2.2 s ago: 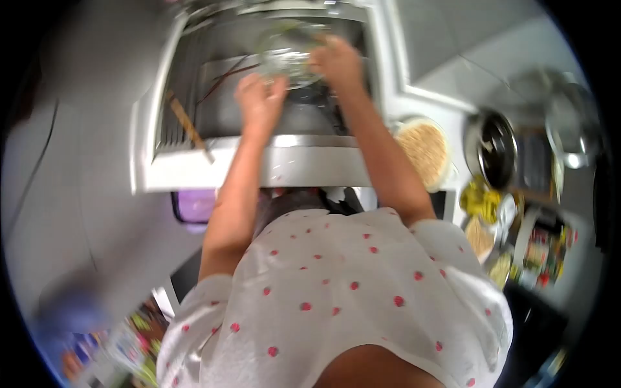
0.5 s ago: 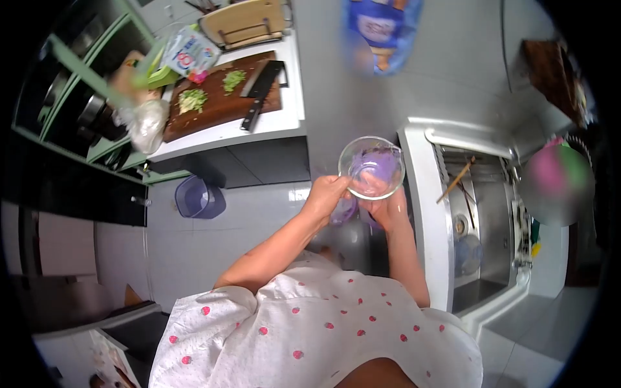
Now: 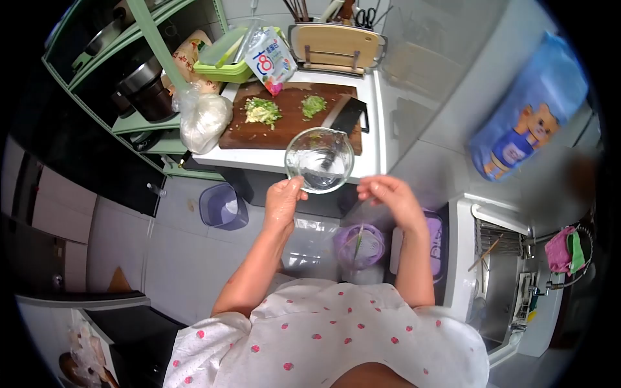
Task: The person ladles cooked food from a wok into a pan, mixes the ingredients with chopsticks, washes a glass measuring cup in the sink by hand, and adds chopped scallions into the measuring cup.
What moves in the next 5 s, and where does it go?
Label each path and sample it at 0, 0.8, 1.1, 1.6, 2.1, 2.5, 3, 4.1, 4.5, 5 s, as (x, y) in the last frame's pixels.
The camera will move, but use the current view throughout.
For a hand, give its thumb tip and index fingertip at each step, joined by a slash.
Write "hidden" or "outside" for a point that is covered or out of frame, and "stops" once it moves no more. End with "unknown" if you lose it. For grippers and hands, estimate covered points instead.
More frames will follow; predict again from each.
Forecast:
glass measuring cup: (319, 160) (244, 97) (242, 81) (246, 78) (249, 81) (272, 110) (323, 193) (374, 226) (378, 213) (280, 106)
white printed plastic pouch: (271, 59) (271, 59) (268, 55) (304, 47) (312, 35) (327, 105) (378, 230) (420, 235) hidden hidden
left hand: (302, 176)/(303, 189) (227, 110)/(230, 114) (226, 91)/(228, 95) (230, 87)/(233, 93) (236, 92)/(234, 98) (254, 110)/(255, 121) (301, 189)/(299, 196) (355, 224)/(348, 232) (353, 214)/(346, 223) (260, 115)/(258, 127)
right hand: (373, 183)/(362, 182) (273, 84)/(273, 79) (260, 78)/(271, 58) (309, 54)/(308, 54) (309, 42)/(311, 40) (317, 122)/(320, 121) (374, 258)/(378, 255) (411, 248)/(410, 247) (409, 228)/(411, 227) (323, 94)/(321, 102)

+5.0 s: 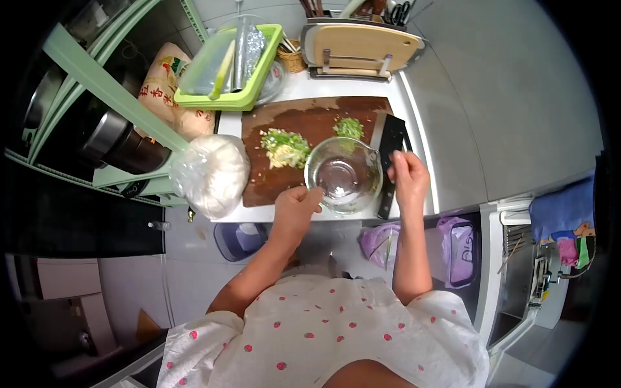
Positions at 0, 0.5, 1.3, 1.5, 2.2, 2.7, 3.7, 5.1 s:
glass measuring cup: (343, 175) (283, 119) (277, 97) (277, 96) stops
left hand: (319, 192)/(319, 206) (267, 135)/(269, 151) (263, 111)/(268, 116) (262, 110)/(267, 114) (261, 105)/(264, 110) (261, 107)/(265, 111) (260, 107)/(264, 111) (258, 101)/(261, 107)
right hand: (397, 154)/(391, 162) (292, 64)/(288, 60) (277, 43)/(282, 47) (277, 41)/(282, 46) (279, 40)/(283, 44) (278, 36)/(278, 37) (276, 33)/(278, 33) (281, 39)/(283, 32)

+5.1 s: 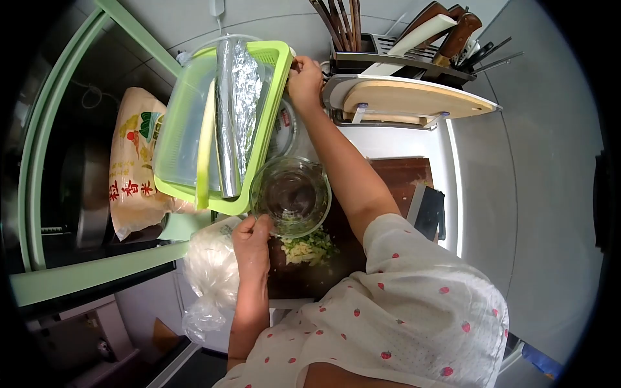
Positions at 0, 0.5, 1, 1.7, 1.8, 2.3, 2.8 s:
glass measuring cup: (291, 197) (290, 202) (368, 305) outside outside outside outside
left hand: (266, 215)/(271, 228) (267, 224)/(272, 237) (333, 308)/(334, 310) outside outside outside outside
right hand: (291, 70)/(294, 59) (296, 127)/(290, 121) (396, 316)/(402, 278) outside outside outside outside

